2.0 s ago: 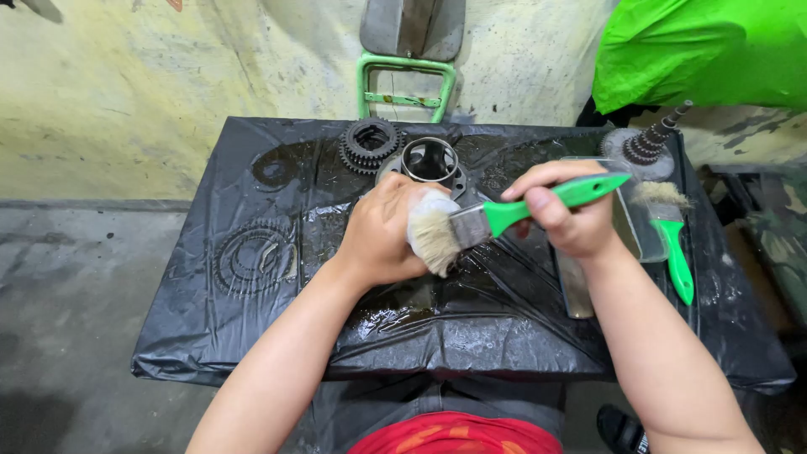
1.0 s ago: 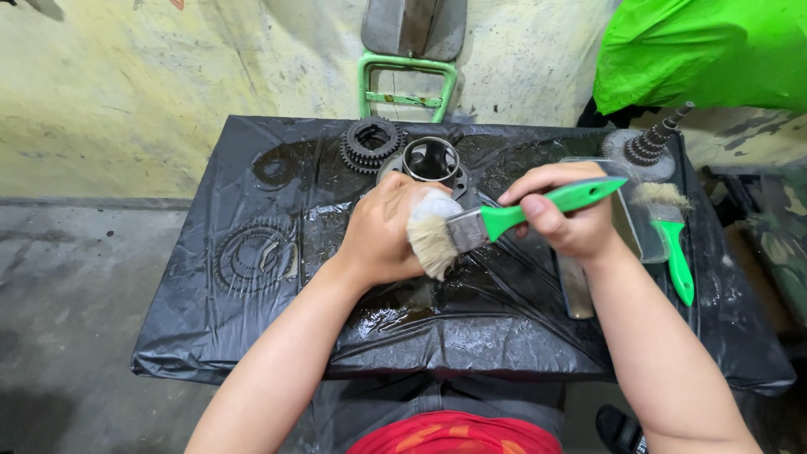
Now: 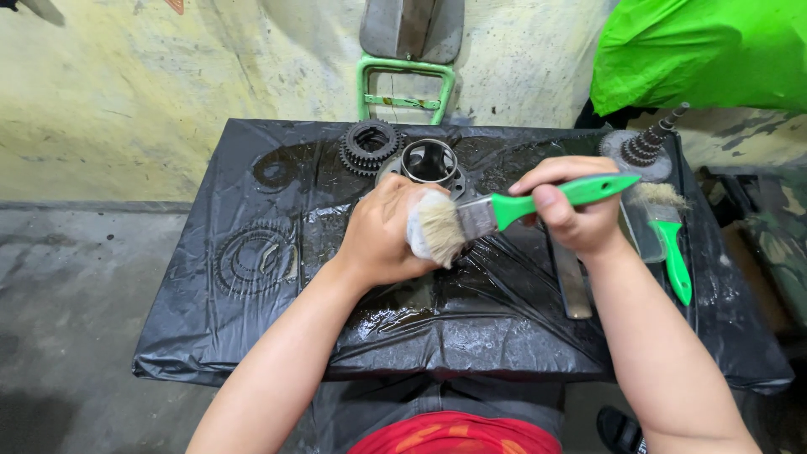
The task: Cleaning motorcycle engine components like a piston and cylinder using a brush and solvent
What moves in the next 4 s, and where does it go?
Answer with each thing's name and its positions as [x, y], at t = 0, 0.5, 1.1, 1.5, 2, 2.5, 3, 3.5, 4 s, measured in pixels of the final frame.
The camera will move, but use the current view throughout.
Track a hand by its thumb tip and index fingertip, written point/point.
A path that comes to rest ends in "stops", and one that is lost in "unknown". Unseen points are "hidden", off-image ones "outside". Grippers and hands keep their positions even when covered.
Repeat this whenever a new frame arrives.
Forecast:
green-handled paintbrush: [523, 206] [525, 202] [526, 197] [541, 190] [549, 194] [535, 200] [526, 197] [508, 208] [501, 212]
right hand: [537, 185]/[520, 193] [539, 177]/[520, 189] [537, 178]/[518, 187] [560, 164]/[552, 193] [560, 169]/[546, 184] [550, 172]/[533, 188] [544, 174]/[525, 188] [517, 188]/[510, 214] [505, 197]/[501, 224]

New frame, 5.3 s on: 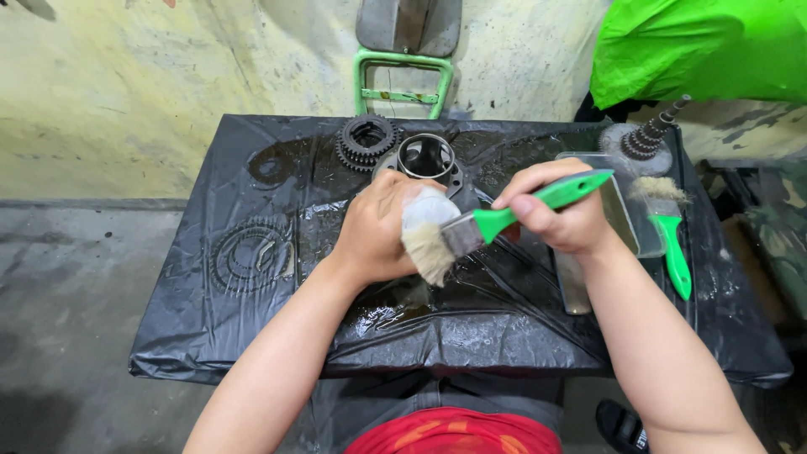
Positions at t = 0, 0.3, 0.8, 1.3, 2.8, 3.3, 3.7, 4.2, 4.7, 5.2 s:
green-handled paintbrush: [504, 218] [532, 183] [508, 198] [495, 217] [522, 183] [527, 173] [523, 167] [513, 181] [496, 189] [496, 216]
right hand: [511, 197]/[505, 209] [545, 162]/[533, 172] [521, 179]/[512, 183] [511, 198]/[493, 202] [547, 150]/[525, 168] [556, 144]/[535, 178] [551, 140]/[533, 180] [539, 155]/[523, 192] [522, 167]/[509, 204] [502, 191]/[512, 224]

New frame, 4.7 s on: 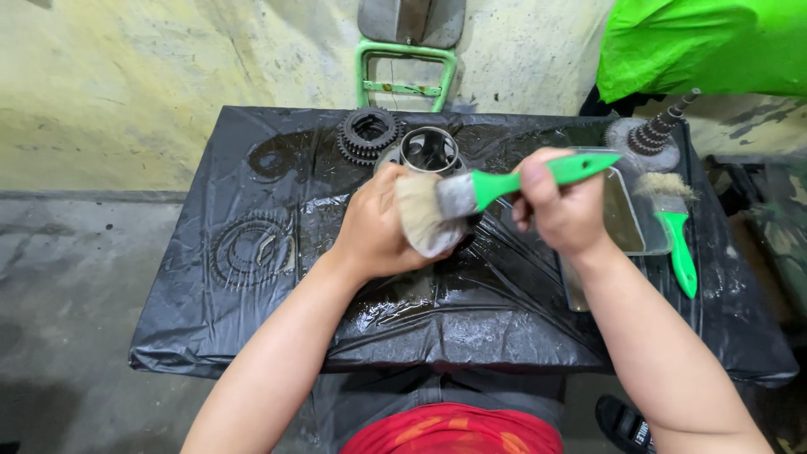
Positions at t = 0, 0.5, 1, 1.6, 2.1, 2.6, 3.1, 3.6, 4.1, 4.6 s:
green-handled paintbrush: [502, 184] [501, 212] [518, 213] [550, 166] [527, 166] [498, 192] [489, 216] [507, 197] [574, 141] [582, 135]
left hand: [460, 241]/[436, 191] [456, 242]/[442, 185] [451, 237]/[442, 188] [455, 244]/[437, 185] [455, 244]/[430, 191] [457, 241]/[436, 191] [451, 239]/[439, 185] [457, 241]/[437, 191] [460, 248]/[454, 190] [442, 226]/[415, 201]
right hand: [529, 162]/[514, 200] [508, 186]/[518, 220] [528, 186]/[521, 207] [571, 135]/[548, 153] [552, 139]/[528, 155] [516, 173]/[498, 181] [499, 197]/[490, 204] [521, 176]/[504, 184] [608, 111]/[578, 125] [619, 104]/[589, 118]

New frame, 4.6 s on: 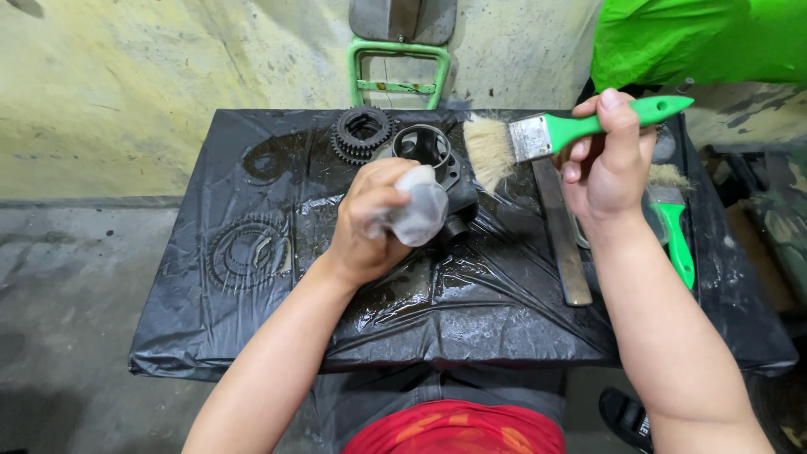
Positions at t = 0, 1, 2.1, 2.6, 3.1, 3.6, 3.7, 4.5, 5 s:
green-handled paintbrush: [575, 129] [526, 171] [501, 200] [520, 166] [536, 149] [516, 180] [494, 213] [577, 140] [585, 136]
silver metal piston: [412, 208] [422, 212] [422, 204] [417, 211] [420, 210] [418, 207] [422, 204] [429, 211] [424, 192]
left hand: [435, 224]/[407, 200] [454, 233]/[420, 179] [451, 230]/[425, 176] [454, 233]/[422, 172] [452, 233]/[426, 177] [449, 231]/[424, 175] [448, 233]/[421, 173] [448, 233]/[433, 171] [445, 220]/[461, 209]
right hand: [611, 97]/[581, 112] [554, 143]/[525, 155] [520, 177]/[500, 186] [547, 140]/[520, 153] [574, 122]/[537, 136] [550, 161]/[520, 162] [514, 201]/[499, 197] [621, 97]/[595, 121] [631, 92]/[601, 117]

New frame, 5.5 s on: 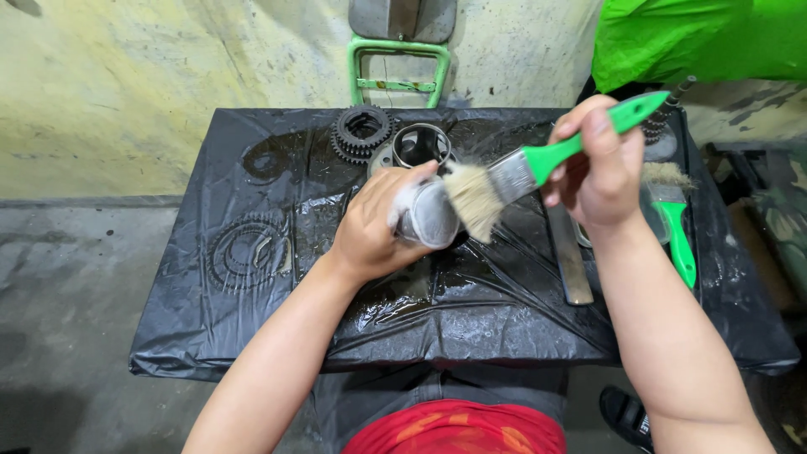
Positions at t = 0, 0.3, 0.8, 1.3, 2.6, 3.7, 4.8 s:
green-handled paintbrush: [554, 155] [529, 159] [524, 169] [510, 185] [536, 155] [530, 162] [517, 181]
left hand: [454, 235]/[425, 165] [451, 232]/[419, 176] [454, 235]/[423, 178] [452, 232]/[428, 178] [455, 235]/[424, 179] [451, 233]/[424, 178] [452, 236]/[429, 182]
right hand: [600, 109]/[564, 133] [566, 129]/[532, 144] [560, 144]/[527, 152] [534, 162]/[509, 167] [567, 128]/[537, 141] [561, 132]/[535, 146] [541, 161]/[511, 143]

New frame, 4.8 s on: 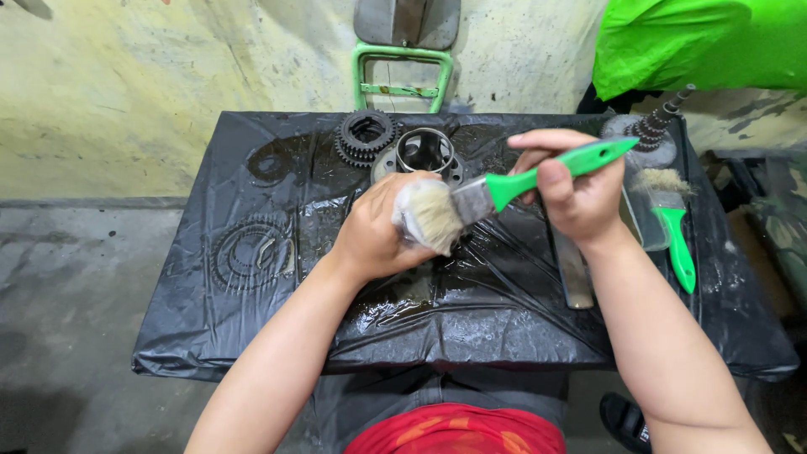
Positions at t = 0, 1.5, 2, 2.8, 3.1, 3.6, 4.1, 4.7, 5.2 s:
green-handled paintbrush: [518, 184] [526, 173] [506, 197] [505, 197] [508, 194] [525, 176] [512, 189] [522, 179] [507, 193]
right hand: [543, 164]/[513, 147] [553, 151]/[539, 185] [524, 171]/[521, 207] [526, 172]/[515, 199] [531, 169]/[517, 202] [543, 155]/[527, 183] [534, 162]/[519, 193] [539, 152]/[525, 178] [527, 165]/[514, 195]

